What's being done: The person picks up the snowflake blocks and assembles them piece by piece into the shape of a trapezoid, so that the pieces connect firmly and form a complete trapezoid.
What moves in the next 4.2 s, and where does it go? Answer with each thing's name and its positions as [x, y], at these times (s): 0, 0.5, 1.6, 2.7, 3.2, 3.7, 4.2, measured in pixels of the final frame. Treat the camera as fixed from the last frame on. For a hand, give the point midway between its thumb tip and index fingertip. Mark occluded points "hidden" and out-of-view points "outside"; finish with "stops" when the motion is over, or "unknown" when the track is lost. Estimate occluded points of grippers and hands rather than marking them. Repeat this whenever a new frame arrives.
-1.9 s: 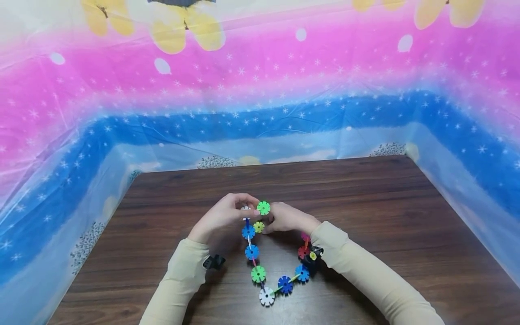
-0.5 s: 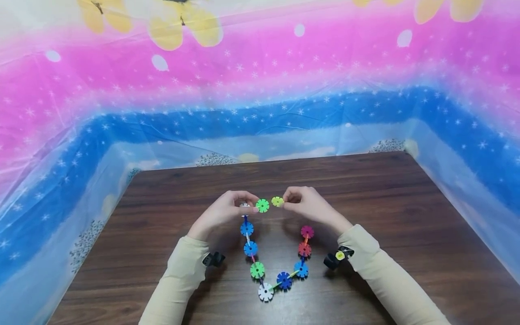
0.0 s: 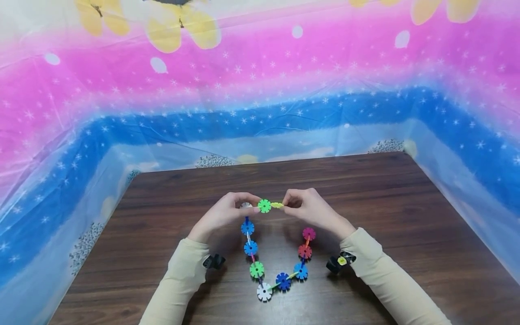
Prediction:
multicolored snowflake block chain: [274, 255] [274, 254] [276, 256] [276, 256] [276, 253] [279, 240] [285, 232]
yellow snowflake block: [277, 205] [279, 206] [279, 207] [279, 206] [278, 203] [280, 199] [287, 198]
left hand: [256, 204] [258, 205] [262, 205] [262, 205] [261, 202] [263, 198] [268, 196]
right hand: [277, 207] [278, 206] [274, 209] [284, 204] [309, 230] [300, 209] [294, 196]

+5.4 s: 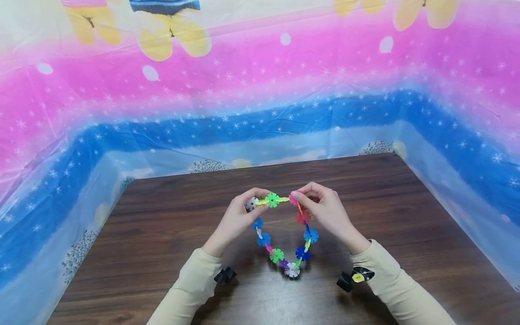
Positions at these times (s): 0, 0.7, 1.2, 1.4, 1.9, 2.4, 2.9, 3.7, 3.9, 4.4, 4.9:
multicolored snowflake block chain: [284, 232] [283, 230] [284, 231] [284, 232] [284, 231] [273, 196] [270, 183] [277, 182] [278, 184] [279, 187] [277, 198]
yellow snowflake block: [284, 200] [284, 197] [285, 199] [285, 199] [284, 198] [258, 171] [248, 164] [251, 166] [252, 167] [252, 173] [258, 181]
left hand: [266, 197] [265, 197] [267, 199] [268, 200] [267, 200] [247, 180] [242, 179] [248, 191] [250, 192] [251, 193] [252, 189]
right hand: [287, 194] [288, 192] [287, 193] [286, 194] [285, 192] [296, 182] [294, 185] [301, 179] [302, 179] [302, 182] [298, 177]

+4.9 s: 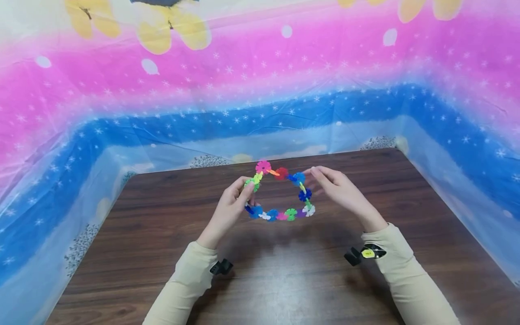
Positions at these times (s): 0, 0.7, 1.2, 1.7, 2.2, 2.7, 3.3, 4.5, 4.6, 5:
multicolored snowflake block chain: [278, 194] [278, 218] [279, 220] [275, 220] [274, 217] [279, 225] [284, 231] [289, 227] [281, 216] [274, 192]
yellow snowflake block: [258, 177] [267, 199] [267, 203] [266, 205] [265, 204] [269, 205] [269, 201] [270, 197] [262, 192] [246, 178]
left hand: [253, 184] [261, 199] [262, 203] [262, 207] [262, 206] [266, 210] [261, 203] [267, 199] [260, 191] [247, 178]
right hand: [299, 173] [266, 193] [268, 195] [269, 197] [268, 198] [270, 199] [280, 190] [278, 189] [286, 176] [298, 187]

